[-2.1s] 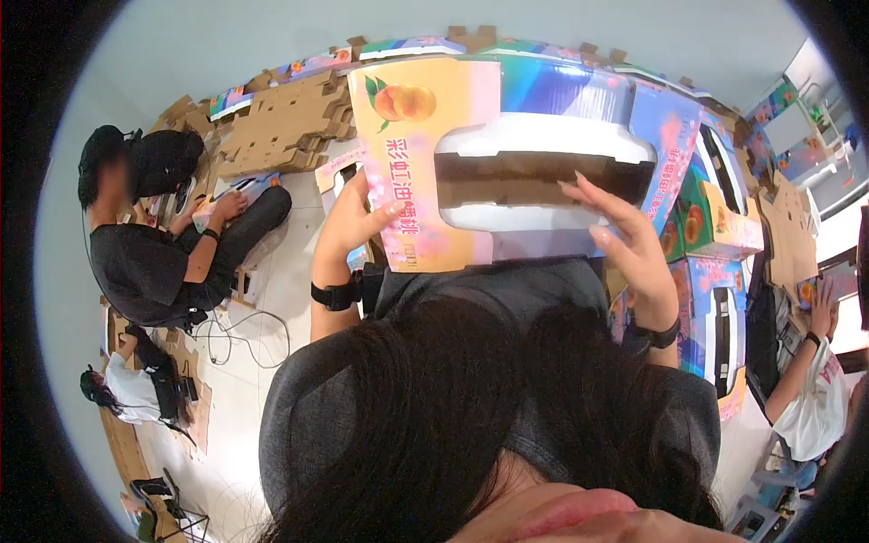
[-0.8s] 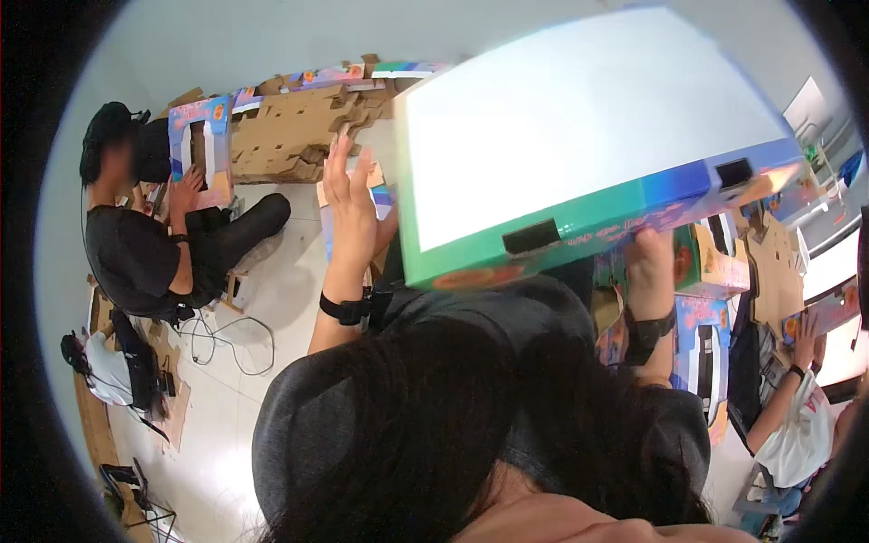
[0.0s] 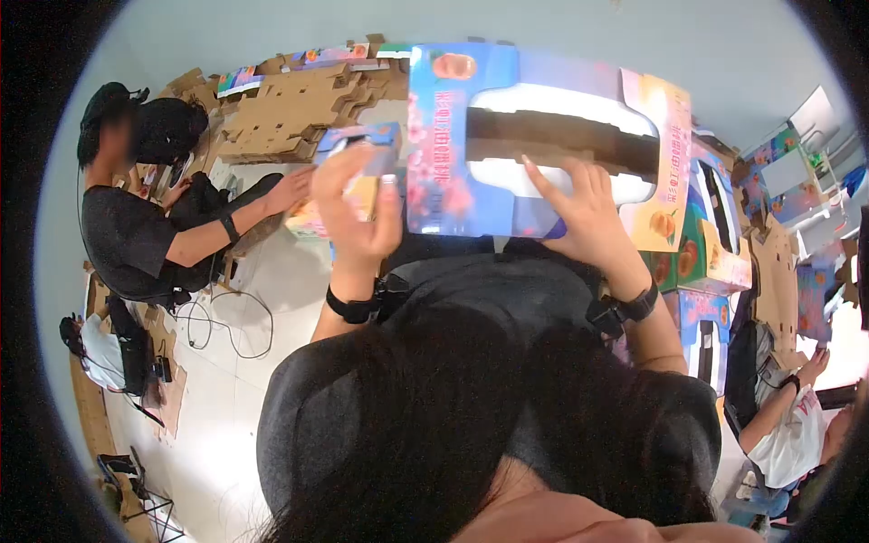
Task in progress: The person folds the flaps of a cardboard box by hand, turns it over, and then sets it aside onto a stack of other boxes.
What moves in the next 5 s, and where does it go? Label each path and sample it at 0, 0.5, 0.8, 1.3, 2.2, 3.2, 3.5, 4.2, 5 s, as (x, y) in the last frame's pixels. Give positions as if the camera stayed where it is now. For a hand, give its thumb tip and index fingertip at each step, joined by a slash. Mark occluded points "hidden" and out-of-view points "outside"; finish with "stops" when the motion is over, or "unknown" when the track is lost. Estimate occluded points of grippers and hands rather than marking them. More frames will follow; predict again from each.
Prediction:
colorful peach-print cardboard box: (550, 147) (532, 179) (534, 182) (532, 179) (532, 179) (530, 178) (533, 181) (527, 179) (529, 188)
left hand: (386, 181)/(362, 156) (500, 226)/(491, 155) (495, 221)/(479, 149) (498, 221)/(482, 150) (500, 224)/(487, 151) (487, 115)/(505, 139) (463, 92)/(484, 96) (461, 92)/(479, 95) (456, 98)/(479, 95)
right hand: (540, 232)/(527, 166) (505, 264)/(500, 195) (505, 251)/(524, 179) (567, 208)/(584, 216) (572, 210)/(587, 217) (566, 210)/(583, 215) (567, 217)/(585, 223) (602, 212)/(592, 194) (625, 139)/(612, 126)

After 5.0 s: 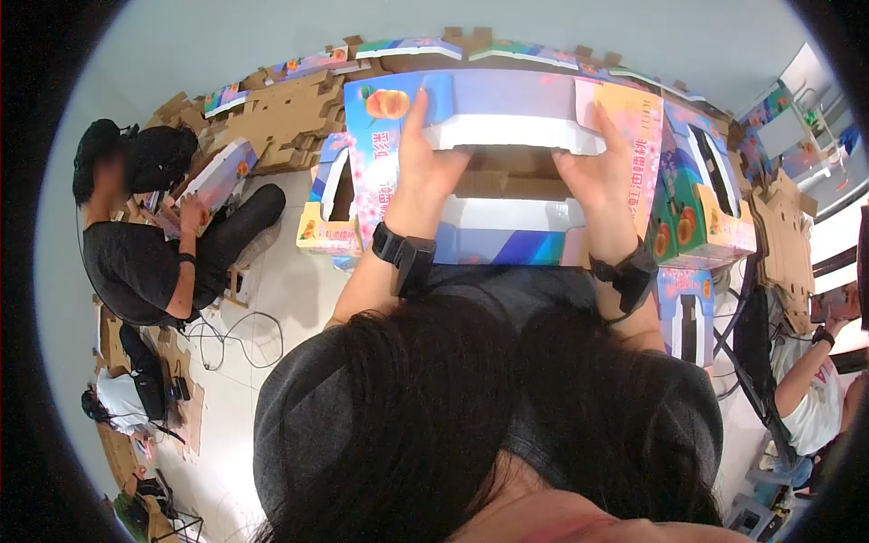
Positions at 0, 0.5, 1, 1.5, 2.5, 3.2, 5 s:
colorful peach-print cardboard box: (505, 170) (501, 167) (503, 156) (506, 150) (527, 141) (781, 326) (698, 322)
left hand: (420, 89)/(444, 83) (414, 91)/(441, 85) (421, 83)/(455, 85) (521, 275)/(567, 179) (424, 204)/(364, 145) (365, 171)/(335, 146) (383, 182)/(377, 167)
right hand: (599, 107)/(586, 96) (587, 106)/(573, 103) (543, 222)/(557, 139) (548, 248)/(553, 154) (558, 235)/(557, 157) (755, 366)/(801, 336) (630, 161)/(658, 138)

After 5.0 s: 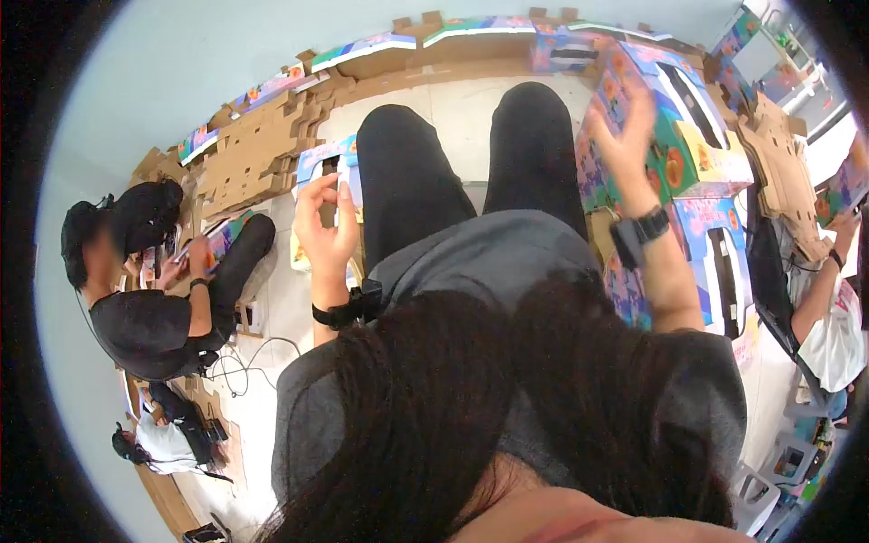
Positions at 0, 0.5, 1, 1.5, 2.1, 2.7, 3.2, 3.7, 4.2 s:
colorful peach-print cardboard box: (330, 190) (330, 190) (330, 190) (330, 190) (323, 200) (266, 158) (365, 74) (438, 74) (445, 72)
left hand: (343, 190)/(333, 177) (347, 186)/(339, 174) (327, 182)/(316, 171) (313, 231)/(297, 225) (351, 222)/(333, 214) (318, 194)/(280, 188) (367, 179)/(338, 152) (393, 181)/(387, 128) (450, 121)/(430, 99)
right hand: (594, 107)/(619, 76) (563, 145)/(568, 111) (538, 168)/(533, 131) (589, 170)/(579, 140) (590, 178)/(584, 157) (585, 160)/(579, 134) (588, 124)/(591, 98) (498, 126)/(500, 79) (494, 110)/(498, 82)

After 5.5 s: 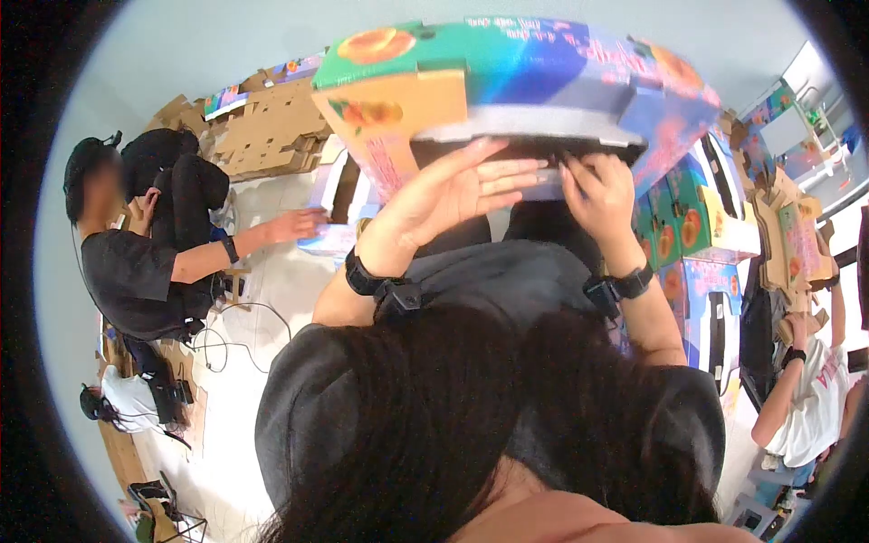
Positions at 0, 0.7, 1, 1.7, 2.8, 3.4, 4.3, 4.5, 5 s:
colorful peach-print cardboard box: (516, 122) (527, 132) (526, 130) (527, 128) (535, 132) (551, 143) (516, 120) (517, 118) (523, 130)
left hand: (476, 131)/(522, 143) (438, 146)/(474, 98) (434, 142)/(470, 98) (435, 109)/(461, 81) (435, 105)/(470, 77) (461, 128)/(489, 86) (535, 196)/(540, 141) (533, 200)/(535, 150) (385, 211)/(264, 158)
right hand: (563, 170)/(568, 158) (637, 171)/(681, 125) (661, 152)/(662, 119) (658, 155)/(666, 131) (657, 135)/(631, 95) (667, 152)/(642, 109) (633, 86)/(600, 74) (605, 107)/(565, 105) (613, 166)/(564, 156)

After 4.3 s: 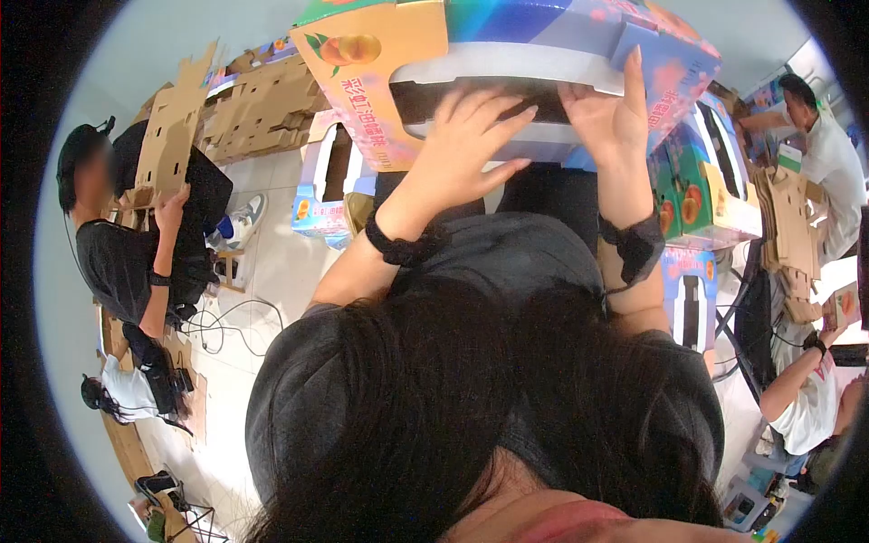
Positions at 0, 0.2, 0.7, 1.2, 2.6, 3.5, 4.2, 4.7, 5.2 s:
colorful peach-print cardboard box: (505, 84) (506, 82) (511, 92) (521, 115) (605, 121) (524, 99) (529, 84) (481, 95) (455, 99)
left hand: (525, 164)/(531, 105) (524, 169)/(525, 116) (357, 182)/(225, 135) (361, 185)/(355, 155) (365, 123)/(397, 113) (422, 187)/(403, 118) (460, 214)/(437, 127) (404, 186)/(404, 138) (358, 176)/(360, 135)
right hand: (631, 51)/(596, 38) (600, 70)/(558, 68) (609, 132)/(555, 121) (627, 208)/(640, 184) (722, 39)/(755, 4) (598, 225)/(623, 134) (636, 168)/(632, 119) (691, 173)/(683, 61) (626, 153)/(615, 73)

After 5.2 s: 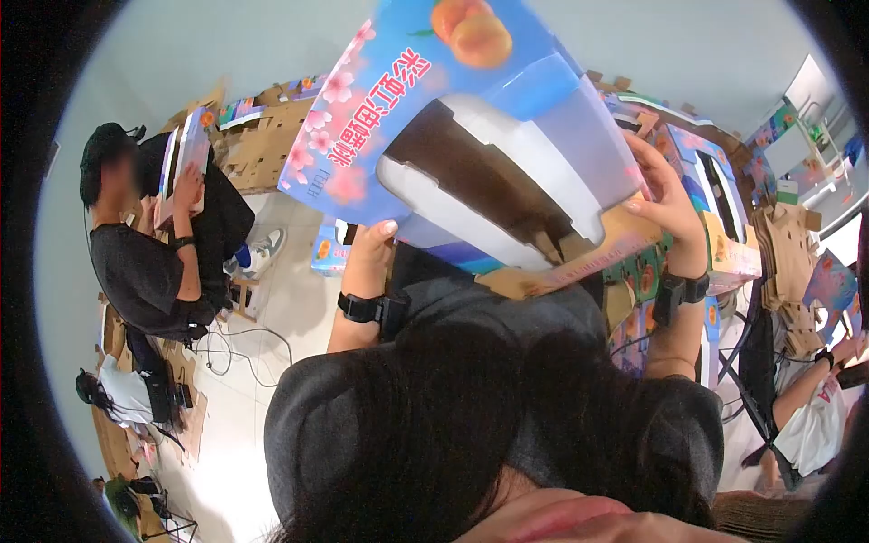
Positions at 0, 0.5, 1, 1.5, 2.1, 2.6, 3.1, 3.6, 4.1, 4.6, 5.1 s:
colorful peach-print cardboard box: (475, 156) (464, 164) (462, 167) (460, 153) (459, 153) (458, 151) (455, 149) (473, 135) (495, 140) (493, 143) (516, 150)
left hand: (384, 222)/(386, 183) (379, 240)/(389, 191) (383, 220)/(388, 179) (377, 172)/(377, 158) (380, 169)/(388, 158) (382, 170)/(381, 157) (380, 169)/(379, 158) (392, 180)/(398, 165) (429, 195)/(430, 184) (427, 198)/(429, 186) (460, 292)/(486, 267)
right hand: (625, 206)/(617, 131) (570, 186)/(617, 58) (565, 161)/(622, 61) (477, 269)/(487, 170) (478, 268)/(484, 174) (475, 268)/(485, 171) (470, 271)/(478, 173) (511, 250)/(498, 159) (523, 248)/(531, 165) (523, 250)/(531, 172) (551, 244)/(538, 179)

